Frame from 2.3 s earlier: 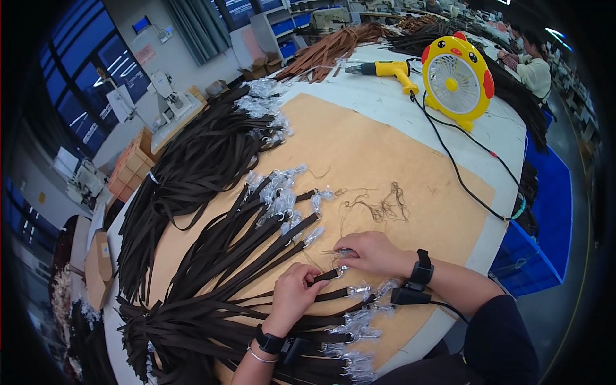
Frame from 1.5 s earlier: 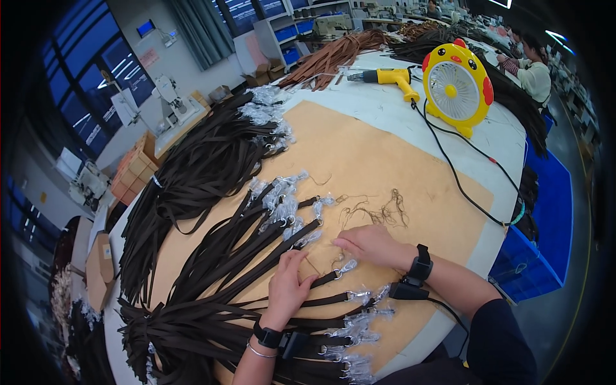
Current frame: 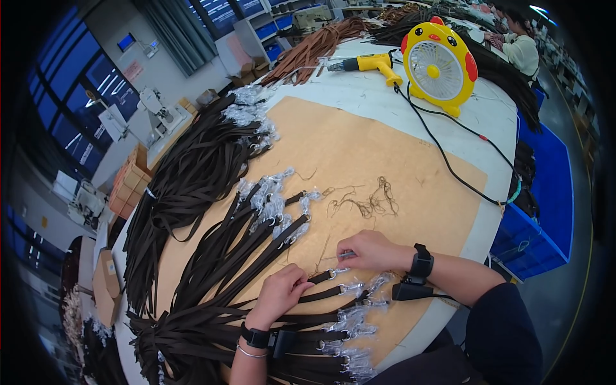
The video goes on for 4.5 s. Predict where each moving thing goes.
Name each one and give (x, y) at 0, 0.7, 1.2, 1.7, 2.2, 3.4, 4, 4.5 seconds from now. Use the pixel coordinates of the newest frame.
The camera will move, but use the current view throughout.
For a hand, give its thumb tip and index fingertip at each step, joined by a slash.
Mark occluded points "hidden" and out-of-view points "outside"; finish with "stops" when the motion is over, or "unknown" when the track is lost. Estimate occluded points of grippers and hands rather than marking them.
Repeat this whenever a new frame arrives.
small metal thread snips: (344, 255) (333, 264) (328, 273) (330, 274) (327, 275) (337, 264) (331, 255) (329, 256)
black strap with metal clasp: (319, 278) (321, 276) (318, 278) (319, 279) (318, 279) (311, 276) (297, 269) (300, 273)
left hand: (312, 285)/(303, 281) (320, 281)/(315, 278) (315, 276)/(313, 274) (315, 276)/(313, 273) (313, 276)/(312, 273) (309, 270)/(315, 256) (305, 290)/(299, 279) (277, 250)/(276, 232)
right hand: (339, 268)/(344, 259) (333, 274)/(333, 263) (338, 276)/(334, 268) (339, 276)/(333, 270) (335, 277)/(332, 272) (339, 275)/(340, 269) (326, 266)/(328, 267) (328, 264)/(330, 267)

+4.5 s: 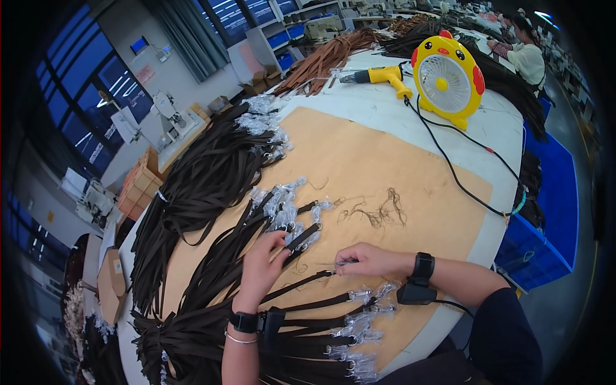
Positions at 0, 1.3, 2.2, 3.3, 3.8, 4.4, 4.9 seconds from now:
black strap with metal clasp: (311, 278) (320, 276) (324, 274) (324, 274) (325, 275) (324, 275) (317, 282)
left hand: (290, 255)/(290, 238) (310, 275)/(307, 272) (323, 272)/(322, 271) (319, 272)/(318, 267) (321, 274)/(322, 272) (315, 268)/(316, 265) (292, 286)/(290, 272)
right hand: (338, 270)/(340, 274) (336, 277)/(336, 266) (343, 274)/(343, 265) (342, 274)/(347, 268) (340, 276)/(343, 269) (339, 276)/(340, 270) (347, 274)/(351, 263)

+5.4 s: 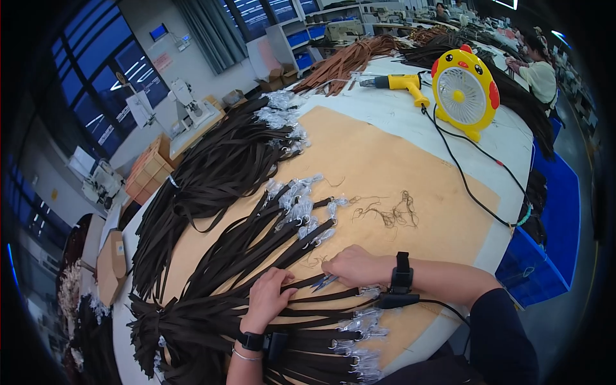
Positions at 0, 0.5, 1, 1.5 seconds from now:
small metal thread snips: (325, 282) (318, 250) (336, 253) (370, 233)
black strap with metal clasp: (308, 282) (324, 286) (326, 294) (326, 294)
left hand: (294, 290)/(290, 277) (299, 296)/(299, 294) (298, 327)/(290, 306) outside/(277, 360)
right hand: (334, 276)/(330, 270) (323, 249)/(323, 247) (339, 255)/(340, 252) (366, 246)/(369, 232)

